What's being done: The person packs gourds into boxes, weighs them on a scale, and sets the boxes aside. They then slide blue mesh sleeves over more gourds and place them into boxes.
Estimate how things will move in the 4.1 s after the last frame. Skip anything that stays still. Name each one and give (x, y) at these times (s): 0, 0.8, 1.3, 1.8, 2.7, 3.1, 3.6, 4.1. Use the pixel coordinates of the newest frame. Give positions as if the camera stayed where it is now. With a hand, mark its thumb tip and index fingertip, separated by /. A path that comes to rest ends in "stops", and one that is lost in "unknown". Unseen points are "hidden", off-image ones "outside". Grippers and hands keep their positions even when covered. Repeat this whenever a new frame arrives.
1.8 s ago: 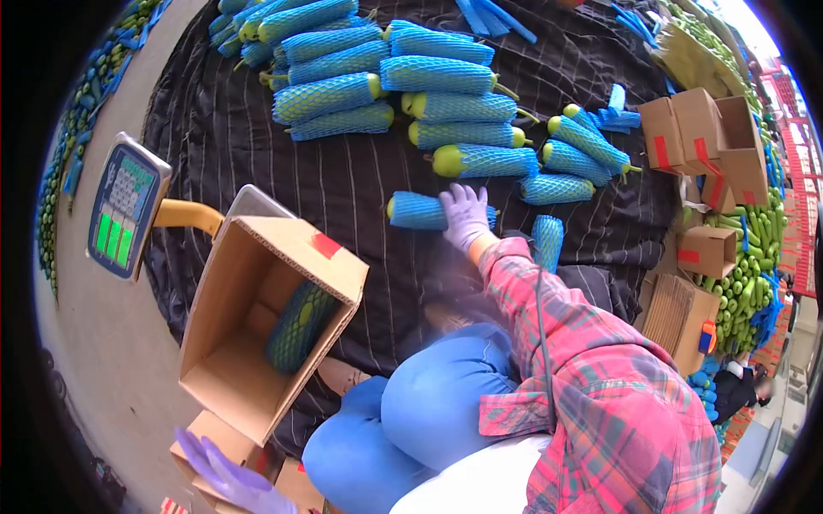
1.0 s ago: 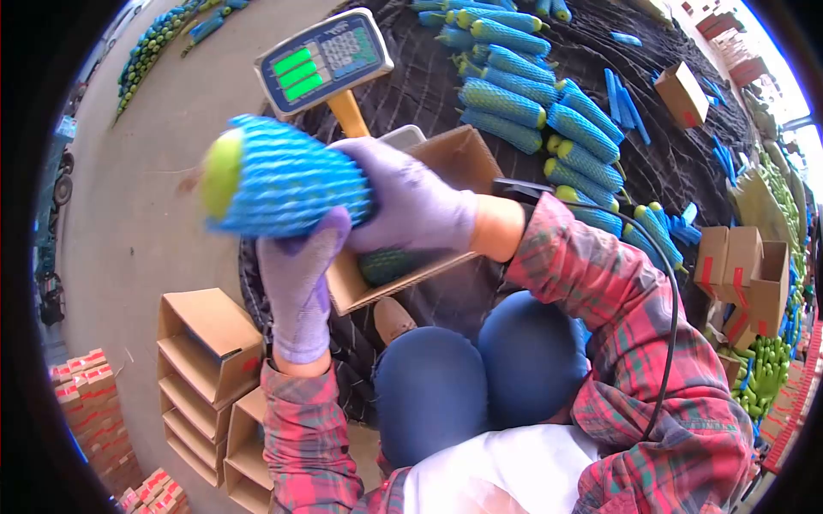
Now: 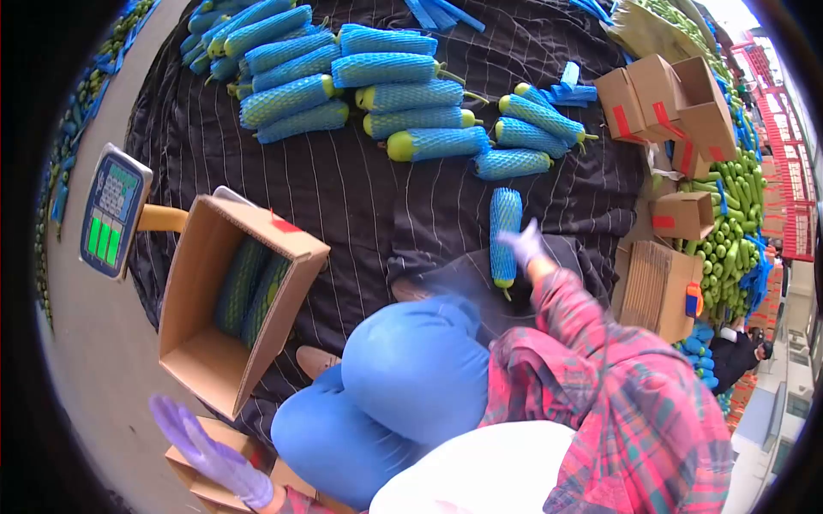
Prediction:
gourd in blue mesh sleeve with curved stem: (505, 238) (169, 270) (168, 391) (194, 384) (214, 425) (225, 412) (218, 428) (177, 457)
gourd in blue mesh sleeve: (512, 164) (512, 164) (517, 193) (445, 121) (200, 301) stops
gourd in blue mesh sleeve: (385, 69) (385, 69) (385, 69) (385, 69) (385, 69) (373, 71) (371, 68) (414, 200)
left hand: (182, 419)/(157, 398) (115, 175)/(216, 86) (126, 354)/(145, 309) (121, 376)/(144, 318) (120, 422)/(130, 360) (117, 419)/(125, 356) (128, 425)/(133, 369) (108, 442)/(106, 382)
right hand: (497, 236)/(534, 219) (447, 139)/(457, 92) (521, 197)/(507, 170) (437, 115)/(425, 101) (365, 82)/(370, 36) (393, 93)/(397, 51) (386, 96)/(402, 65) (430, 226)/(441, 194)

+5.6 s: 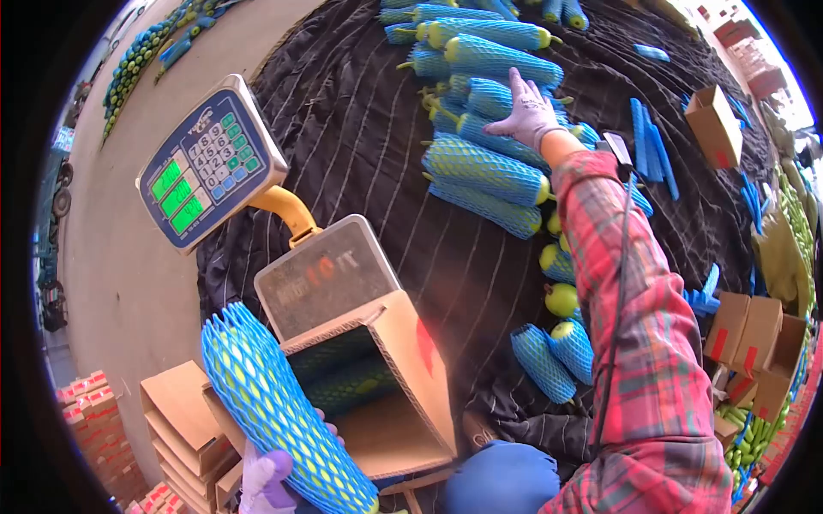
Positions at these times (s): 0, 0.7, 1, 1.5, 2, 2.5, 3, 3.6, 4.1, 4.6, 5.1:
gourd in blue mesh sleeve with curved stem: (283, 414) (280, 412) (280, 422) (241, 463) (218, 442) (211, 432) (219, 429) (224, 443) (189, 458) (160, 463) (168, 467)
gourd in blue mesh sleeve with straight stem: (504, 102) (502, 114) (574, 113) (360, 489) (261, 420) stops
gourd in blue mesh sleeve: (614, 183) (614, 183) (614, 183) (614, 183) (614, 183) (604, 177) (616, 170) (425, 457) (322, 476) (377, 444) (324, 461)
left hand: (277, 455)/(286, 399) (280, 459)/(290, 394) (267, 464)/(295, 405) (213, 471)/(245, 443) (203, 446)/(224, 417) (204, 449)/(211, 415) (208, 446)/(201, 419) (225, 462)/(180, 410) (179, 469)/(187, 437) (151, 481)/(159, 444) (157, 486)/(169, 449)
right hand: (489, 129)/(516, 68) (485, 141)/(483, 93) (563, 112)/(601, 96) outside/(211, 386) (241, 465)/(226, 333) (611, 224)/(635, 175) (621, 205)/(649, 191) (432, 504)/(443, 407) outside/(352, 426) (350, 468)/(406, 353) (299, 480)/(323, 389)

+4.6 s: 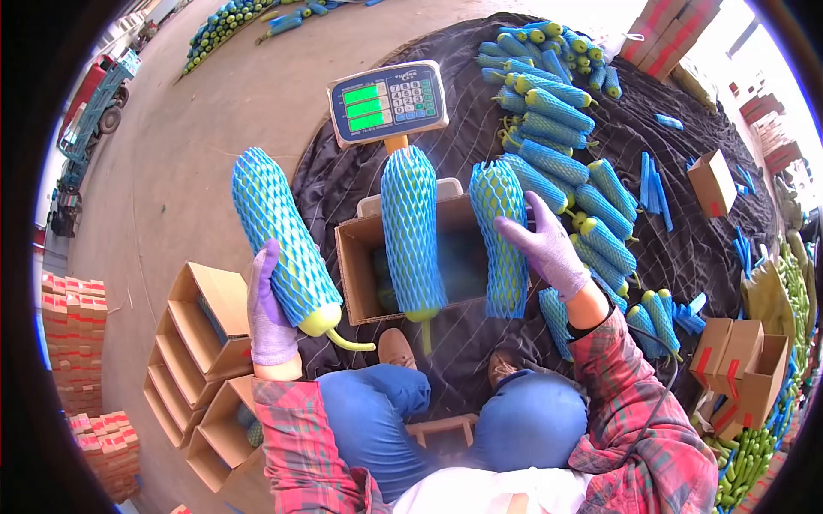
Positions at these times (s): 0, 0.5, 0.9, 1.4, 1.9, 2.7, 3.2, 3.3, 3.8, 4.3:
gourd in blue mesh sleeve with curved stem: (283, 242) (297, 243) (308, 242) (308, 241) (314, 241) (319, 231) (301, 238) (304, 236) (316, 248) (288, 248)
gourd in blue mesh sleeve: (502, 238) (459, 255) (481, 258) (472, 259) (469, 259) (607, 306) stops
gourd in blue mesh sleeve: (602, 212) (602, 212) (602, 212) (602, 212) (602, 212) (602, 212) (592, 203) (599, 199) (616, 204) (539, 365)
left hand: (266, 245)/(284, 234) (275, 248)/(298, 238) (290, 244)/(305, 233) (288, 245)/(310, 238) (296, 238)/(316, 235) (301, 228)/(319, 226) (288, 245)/(304, 236) (289, 234)/(307, 227) (293, 244)/(316, 238) (267, 244)/(284, 233)
right hand: (499, 226)/(524, 194) (447, 253)/(476, 207) (471, 241)/(495, 218) (500, 231)/(533, 202) (457, 248)/(476, 218) (621, 234)/(634, 220) (594, 216)/(603, 197) (599, 212)/(612, 192) (639, 172)/(614, 167) (530, 368)/(549, 354)

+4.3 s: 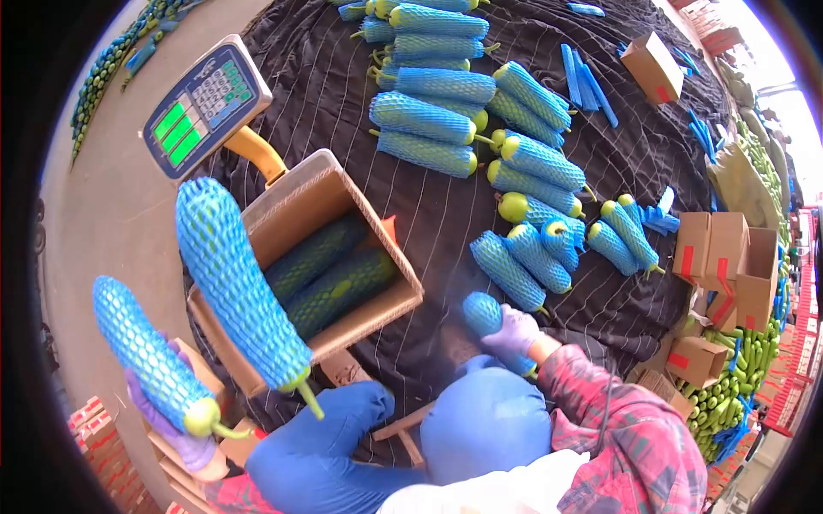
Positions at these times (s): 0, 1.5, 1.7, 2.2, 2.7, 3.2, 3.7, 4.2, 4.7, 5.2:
gourd in blue mesh sleeve with curved stem: (152, 356) (147, 374) (145, 374) (148, 366) (142, 376) (551, 194) (525, 318) (537, 320) stops
gourd in blue mesh sleeve: (496, 330) (499, 313) stops
gourd in blue mesh sleeve: (442, 85) (303, 260) (304, 264) (296, 261) stops
small gourd in blue mesh sleeve: (629, 234) (629, 234) (629, 234) (629, 234) (629, 234) (629, 234) (629, 234) (629, 234) (632, 230) (623, 271)
small gourd in blue mesh sleeve: (613, 248) (613, 248) (613, 248) (613, 248) (613, 248) (613, 248) (613, 248) (613, 248) (613, 248) (596, 296)
left hand: (131, 369)/(144, 338) (126, 402)/(145, 361) (126, 403)/(146, 364) (124, 393)/(146, 356) (121, 405)/(140, 363) (111, 410)/(98, 328) (213, 306)/(236, 281) (220, 269)/(223, 261) (239, 260)/(225, 254) (235, 275)/(213, 262)
right hand: (485, 341)/(505, 315) (273, 274)/(288, 253) (280, 275)/(307, 245) (456, 161)/(427, 180) (370, 224)/(401, 133) (577, 332)/(543, 186) (535, 343)/(548, 311) (559, 131)/(587, 114) (605, 224)/(630, 211) (588, 278)/(609, 257)

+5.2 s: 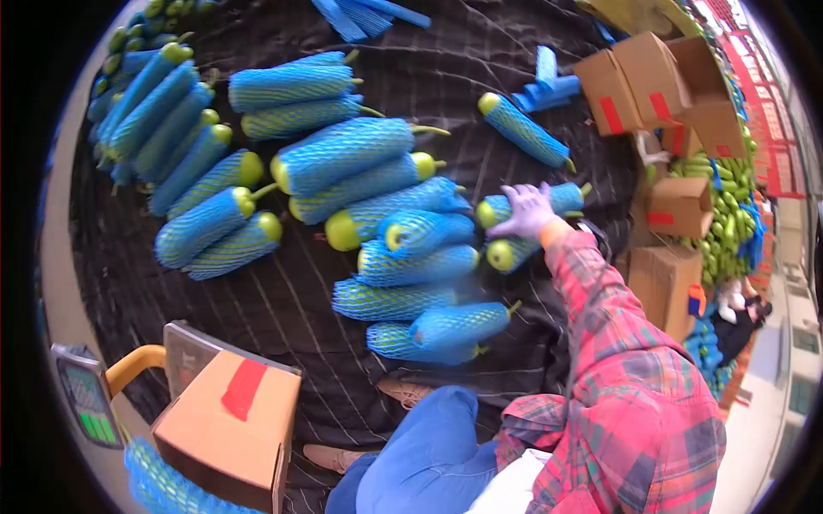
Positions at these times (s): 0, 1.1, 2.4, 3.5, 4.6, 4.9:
gourd in blue mesh sleeve: (206, 226) (206, 226) (219, 265) (416, 279) stops
gourd in stretched blue mesh sleeve: (216, 184) (216, 184) (216, 184) (216, 184) (238, 322) hidden
small gourd in blue mesh sleeve: (530, 204) (516, 183) stops
small gourd in blue mesh sleeve: (514, 251) (518, 220) stops
slim gourd in blue mesh sleeve: (309, 62) (408, 52) (449, 106) stops
left hand: (199, 495)/(186, 487) outside outside/(220, 503) outside/(210, 505) outside unknown
right hand: (492, 236)/(507, 187) (387, 84)/(406, 78) (218, 294)/(234, 262) (292, 346)/(257, 298) (244, 435)/(238, 405) unknown

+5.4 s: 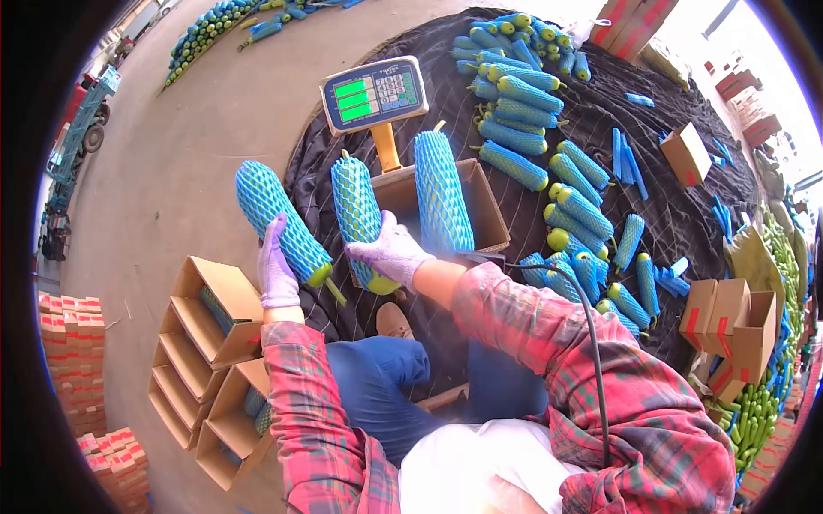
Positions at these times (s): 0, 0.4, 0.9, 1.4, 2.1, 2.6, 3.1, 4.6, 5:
gourd in blue mesh sleeve with straight stem: (283, 225) (299, 222) (305, 220) (287, 208) (537, 250) (622, 300) (622, 355) (615, 342) (615, 342)
gourd in stretched blue mesh sleeve: (363, 221) (351, 215) (351, 208) (407, 173) (593, 369) (608, 342) (608, 342) (608, 342) hidden
left hand: (278, 216)/(285, 216) (299, 214)/(300, 215) (307, 215)/(310, 216) (284, 203)/(315, 192) (577, 243)/(570, 255) (657, 322)/(635, 300) (619, 311)/(602, 260) (314, 208)/(316, 214) (585, 44)/(547, 80)
right hand: (350, 250)/(384, 223) (351, 265)/(379, 203) (335, 262)/(373, 200) (408, 195)/(377, 156) (601, 355)/(592, 356) (631, 336)/(624, 332) (637, 348)/(619, 338) (645, 356)/(640, 367) (656, 494)/(635, 495)

